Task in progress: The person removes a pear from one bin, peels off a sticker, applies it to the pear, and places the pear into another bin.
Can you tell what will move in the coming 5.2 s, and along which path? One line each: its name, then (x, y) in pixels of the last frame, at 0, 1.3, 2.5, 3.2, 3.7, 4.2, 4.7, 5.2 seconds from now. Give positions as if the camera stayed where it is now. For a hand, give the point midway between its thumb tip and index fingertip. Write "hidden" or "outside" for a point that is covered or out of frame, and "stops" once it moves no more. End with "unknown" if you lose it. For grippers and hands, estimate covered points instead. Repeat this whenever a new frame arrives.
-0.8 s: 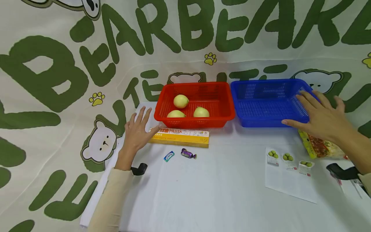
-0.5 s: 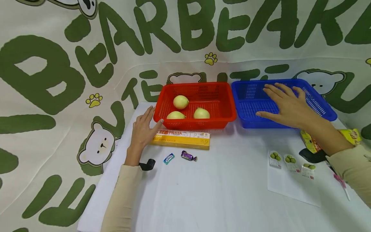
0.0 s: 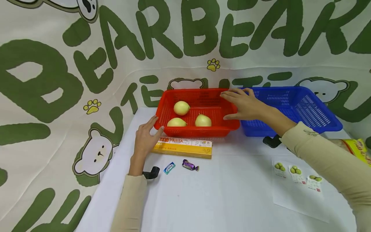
pale yellow pear: (203, 122) (201, 121) (238, 141) (232, 167) (230, 168) (231, 168) (233, 169) (233, 169)
left hand: (156, 122) (156, 122) (157, 121) (157, 121) (157, 120) (157, 120) (191, 124) (284, 172)
right hand: (220, 107) (198, 121) (235, 143) (229, 169) (229, 170) (229, 170) (253, 165) (294, 167)

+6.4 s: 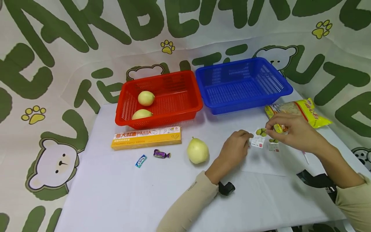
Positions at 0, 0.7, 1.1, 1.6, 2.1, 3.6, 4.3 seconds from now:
white sticker with pear picture: (259, 138) (212, 134) (197, 143) stops
left hand: (248, 139) (204, 136) (189, 146) (188, 151) (191, 143) (192, 138) (191, 137)
right hand: (265, 133) (214, 132) (198, 141) (198, 146) (196, 145) (195, 140) (195, 138)

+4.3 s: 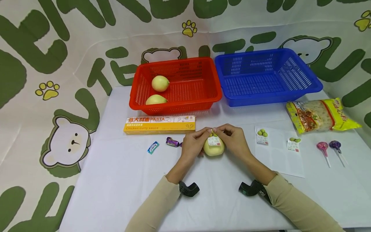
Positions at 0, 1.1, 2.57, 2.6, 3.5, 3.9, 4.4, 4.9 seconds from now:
pale yellow pear: (214, 146) (214, 148) (216, 152) (216, 152) (217, 159) (217, 157) (222, 134) (242, 70)
white sticker with pear picture: (214, 139) (213, 142) (216, 148) (216, 148) (218, 158) (217, 153) (224, 128) (244, 64)
left hand: (208, 129) (211, 137) (213, 140) (213, 139) (213, 144) (213, 156) (220, 133) (241, 68)
right hand: (213, 132) (213, 138) (215, 141) (215, 141) (218, 138) (219, 142) (287, 97) (315, 85)

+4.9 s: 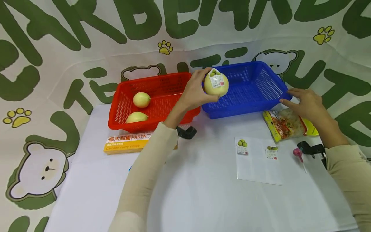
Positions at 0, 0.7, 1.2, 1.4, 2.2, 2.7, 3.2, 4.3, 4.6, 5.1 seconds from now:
white sticker with pear picture: (216, 79) (219, 80) (221, 86) (216, 85) stops
left hand: (214, 82) (216, 81) (217, 83) (219, 73) (129, 101) (104, 120) stops
right hand: (284, 94) (283, 96) (282, 96) (283, 95) (286, 96) (282, 92) (202, 80) (137, 113) (130, 115) (130, 116)

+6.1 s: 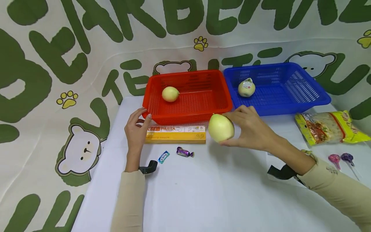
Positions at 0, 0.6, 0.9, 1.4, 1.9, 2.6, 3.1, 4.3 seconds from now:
pale yellow pear: (221, 128) (224, 154) (227, 154) (229, 157) (229, 156) (225, 156) (228, 157) (228, 157)
white sticker with pear picture: (272, 148) (272, 148) (272, 148) (272, 148) (272, 148) (272, 148) (272, 148) (279, 127)
left hand: (143, 111) (143, 111) (143, 111) (143, 111) (143, 111) (143, 111) (224, 137) (280, 154)
right hand: (219, 133) (221, 158) (223, 157) (232, 159) (232, 159) (230, 159) (267, 151) (289, 132)

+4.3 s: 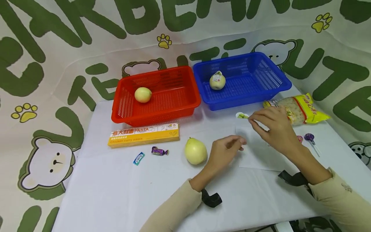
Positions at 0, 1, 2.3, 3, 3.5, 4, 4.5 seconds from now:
white sticker with pear picture: (242, 117) (196, 142) (195, 147) stops
left hand: (244, 143) (190, 146) (189, 140) (188, 136) (188, 135) (191, 139) (192, 147)
right hand: (247, 121) (199, 141) (192, 142) (190, 138) (191, 136) (194, 139) (196, 146)

